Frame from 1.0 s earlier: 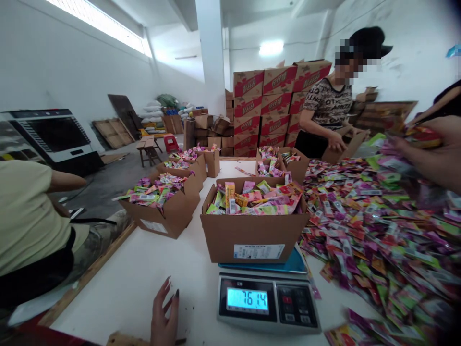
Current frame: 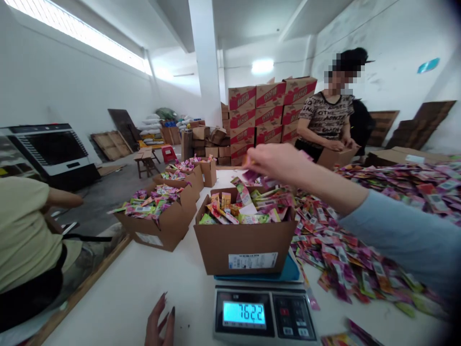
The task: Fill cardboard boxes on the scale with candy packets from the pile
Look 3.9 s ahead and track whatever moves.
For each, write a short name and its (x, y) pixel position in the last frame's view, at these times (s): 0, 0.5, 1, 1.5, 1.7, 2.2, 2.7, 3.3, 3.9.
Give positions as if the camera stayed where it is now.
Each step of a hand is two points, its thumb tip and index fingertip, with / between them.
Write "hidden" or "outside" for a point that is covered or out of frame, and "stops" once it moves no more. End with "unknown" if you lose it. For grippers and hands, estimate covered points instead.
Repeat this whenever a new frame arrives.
handful of colorful candy packets: (254, 173) (370, 157) (335, 151) hidden hidden hidden hidden hidden hidden
small bunch of green, yellow and pink candy packets: hidden hidden hidden hidden hidden (270, 204) (317, 153) (308, 159) (273, 165)
right hand: (245, 168)/(254, 161) (358, 163)/(373, 159) (337, 156)/(342, 154) (242, 187)/(258, 184) (254, 172)/(257, 172) (279, 207)/(267, 199) (339, 156)/(334, 150) (328, 164)/(325, 159) (287, 165)/(283, 159)

